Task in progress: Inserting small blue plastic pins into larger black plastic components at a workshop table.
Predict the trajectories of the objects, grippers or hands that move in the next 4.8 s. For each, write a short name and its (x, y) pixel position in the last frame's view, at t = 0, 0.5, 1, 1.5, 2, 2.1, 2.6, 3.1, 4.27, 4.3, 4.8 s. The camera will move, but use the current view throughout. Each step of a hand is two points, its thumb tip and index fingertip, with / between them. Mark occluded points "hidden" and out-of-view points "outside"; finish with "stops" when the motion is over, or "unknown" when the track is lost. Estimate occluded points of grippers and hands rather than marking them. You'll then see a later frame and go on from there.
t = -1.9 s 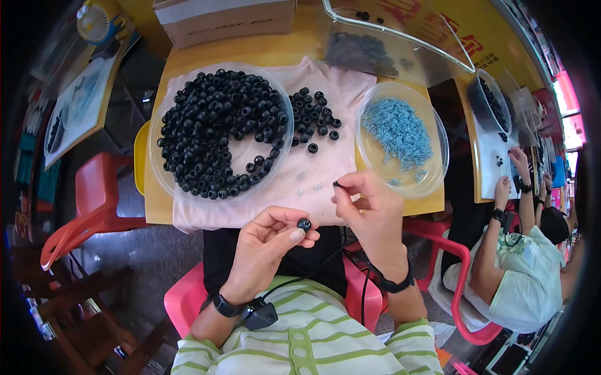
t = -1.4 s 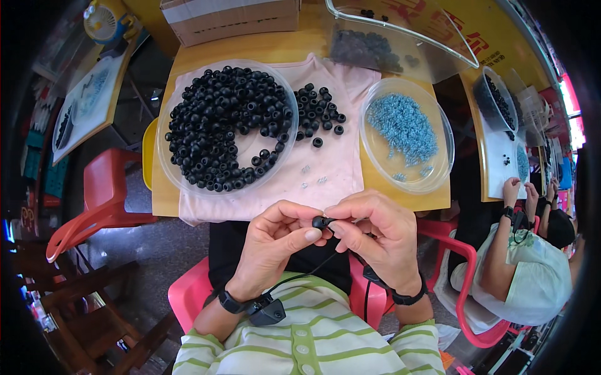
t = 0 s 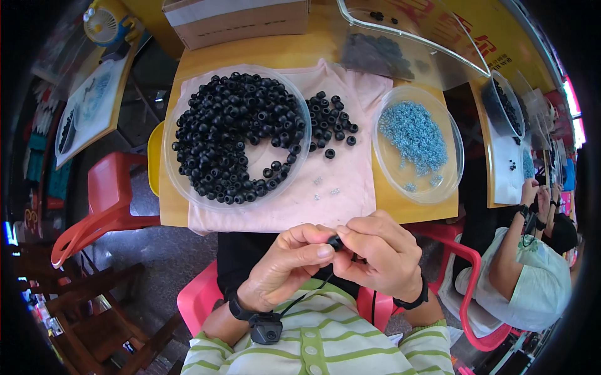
black plastic bead: (334, 243) (436, 47) hidden hidden hidden hidden hidden hidden hidden hidden hidden
black plastic bead: hidden hidden hidden (273, 161) (276, 203) (285, 210) (309, 223) (318, 234) (260, 239) (260, 239) (275, 222)
small blue spring pin: (317, 197) (317, 197) (317, 197) (320, 201) (322, 205) (322, 206) (339, 229) (328, 238) hidden hidden hidden
left hand: (323, 250)/(324, 237) (248, 175)/(250, 160) (265, 171)/(267, 162) (267, 170)/(267, 158) (272, 216)/(269, 197) (278, 221)/(281, 200) (302, 229)/(309, 210) (310, 241)/(319, 221) (247, 239)/(260, 230) (248, 238)/(261, 229) (264, 228)/(272, 211)
right hand: (336, 247)/(345, 232) (435, 60)/(445, 59) (424, 33)/(431, 32) (325, 209)/(325, 201) (325, 210)/(322, 199) (329, 215)/(328, 200) (345, 240)/(345, 225) (330, 245)/(331, 232) (258, 170)/(253, 164) (258, 169)/(253, 164) (299, 202)/(294, 191)

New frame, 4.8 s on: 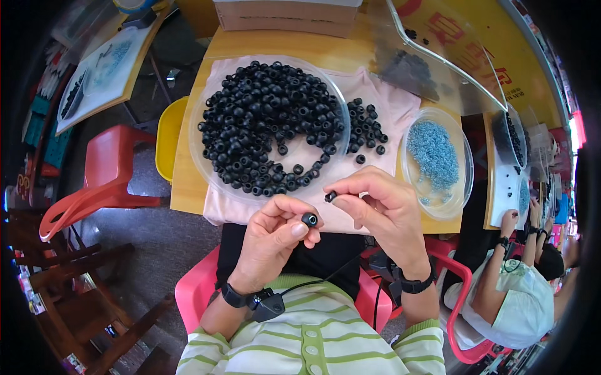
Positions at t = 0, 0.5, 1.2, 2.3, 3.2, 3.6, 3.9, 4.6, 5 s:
black plastic bead: (309, 219) (337, 225) (352, 231) (473, 79) hidden hidden hidden hidden hidden
small black plastic plug: (331, 196) (353, 224) (360, 225) hidden hidden hidden hidden hidden hidden
black plastic bead: hidden hidden hidden hidden (295, 162) (324, 213) (335, 229) (332, 230) (305, 234)
small blue spring pin: (364, 197) (364, 197) (364, 197) (364, 197) (364, 197) (362, 216) (359, 235) hidden hidden
left hand: (298, 224)/(306, 209) (323, 227)/(333, 219) (338, 232)/(342, 229) (290, 173)/(291, 163) (290, 173)/(288, 157) (317, 220)/(323, 203) (326, 234)/(333, 219) (322, 232)/(331, 219) (295, 237)/(304, 224)
right hand: (338, 203)/(334, 191) (359, 229)/(353, 214) (362, 235)/(361, 215) (475, 84)/(476, 86) (370, 205)/(373, 197) (362, 210)/(363, 200) (364, 239)/(368, 228) (342, 240)/(344, 225) (310, 163)/(304, 152)

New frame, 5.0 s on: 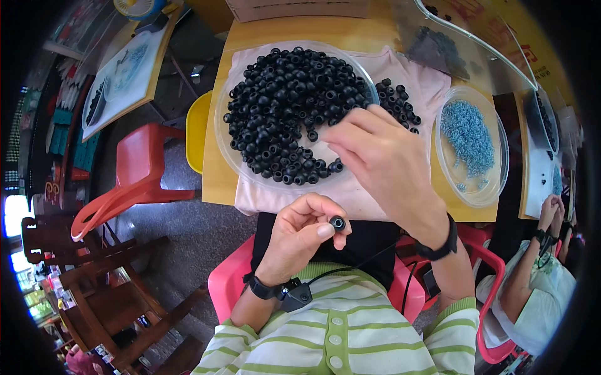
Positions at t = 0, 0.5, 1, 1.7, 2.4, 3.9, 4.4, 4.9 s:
black plastic bead: (336, 223) (334, 221) (346, 225) (357, 225) (377, 221) (497, 38) hidden hidden
small black plastic plug: hidden hidden (389, 177) (399, 185) (391, 217) hidden hidden hidden
small blue spring pin: (379, 169) (379, 169) (379, 169) (379, 169) (379, 169) (379, 169) (379, 169) (383, 192)
left hand: (326, 226)/(336, 213) (324, 225)/(332, 212) (340, 227)/(342, 218) (349, 226)/(352, 216) (368, 228)/(372, 214) (335, 165)/(336, 150) (339, 165)/(335, 149) (349, 222)/(347, 199)
right hand: (340, 149)/(333, 138) (316, 142)/(318, 135) (395, 186)/(400, 177) (402, 194)/(406, 186) (395, 223)/(395, 210) (495, 43)/(500, 45) (457, 107)/(463, 98) (387, 186)/(384, 177)

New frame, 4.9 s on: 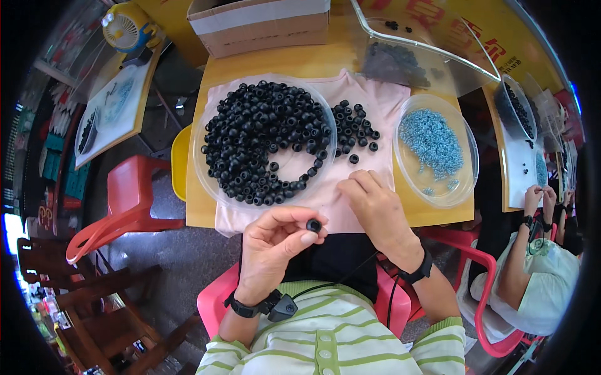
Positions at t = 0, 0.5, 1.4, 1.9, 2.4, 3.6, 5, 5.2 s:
black plastic bead: (314, 225) (332, 233) (320, 231) (301, 237) (302, 237) (316, 240) (341, 240) (339, 236)
small blue spring pin: (345, 204) (348, 229) hidden hidden hidden hidden hidden hidden
left hand: (311, 234)/(308, 213) (329, 245)/(329, 224) (317, 241)/(319, 220) (297, 245)/(298, 229) (299, 245)/(301, 228) (313, 246)/(312, 234) (335, 244)/(338, 233) (334, 240)/(338, 228)
right hand: (353, 200)/(349, 191) (354, 230)/(353, 219) (327, 214)/(332, 212) (287, 166)/(282, 162) (280, 177)/(280, 169) (362, 206)/(362, 194) (363, 206)/(365, 198) (365, 202)/(365, 194)

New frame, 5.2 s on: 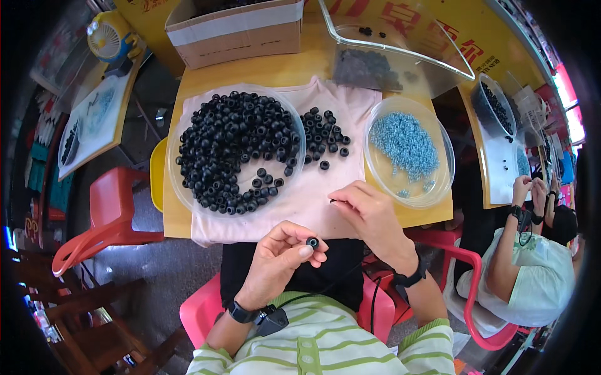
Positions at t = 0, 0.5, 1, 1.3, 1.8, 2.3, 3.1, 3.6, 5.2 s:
black plastic bead: (312, 242) (324, 239) (321, 248) (320, 256) (314, 250) hidden hidden hidden hidden
small black plastic plug: (332, 201) (331, 236) (327, 243) hidden hidden hidden hidden hidden hidden
left hand: (307, 246)/(310, 234) (317, 246)/(319, 231) (314, 256)/(316, 243) (309, 259)/(317, 251) (302, 257)/(307, 246) (229, 226)/(220, 199) (256, 211)/(254, 191) (242, 201)/(243, 187) (325, 225)/(330, 210)
right hand: (337, 207)/(337, 199) (336, 240)/(326, 223) (333, 250)/(328, 234) (328, 264)/(326, 245) (325, 254)/(330, 244) (407, 44)/(418, 52) (397, 200)/(400, 193) (412, 194)/(415, 188) (347, 218)/(349, 212)

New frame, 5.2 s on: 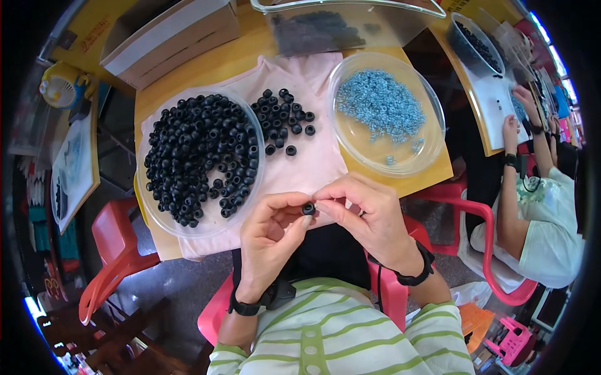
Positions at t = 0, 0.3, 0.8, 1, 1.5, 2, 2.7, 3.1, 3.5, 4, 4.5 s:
black plastic bead: (308, 208) (304, 214) (296, 221) (298, 221) (296, 212) (299, 212) (275, 210) (269, 214) (278, 227) (298, 238) (297, 224)
small black plastic plug: hidden hidden hidden hidden (302, 212) (305, 210) (307, 185) (308, 183) stops
left hand: (305, 217)/(306, 200) (309, 227)/(304, 213) (293, 230)/(288, 216) (293, 230)/(291, 216) (294, 220)/(291, 207) (296, 220)/(293, 204) (277, 219)/(275, 206) (269, 221)/(265, 209) (278, 234)/(275, 221) (298, 244)/(294, 232) (294, 230)/(297, 218)
right hand: (325, 207)/(326, 200) (316, 217)/(316, 210) (315, 224)/(313, 217) (315, 224)/(317, 218) (314, 219)/(315, 206) (312, 214)/(312, 204) (318, 192)/(315, 182) (315, 189)/(315, 182) (369, 173)/(371, 165) (390, 164)/(390, 157) (392, 150)/(394, 141)

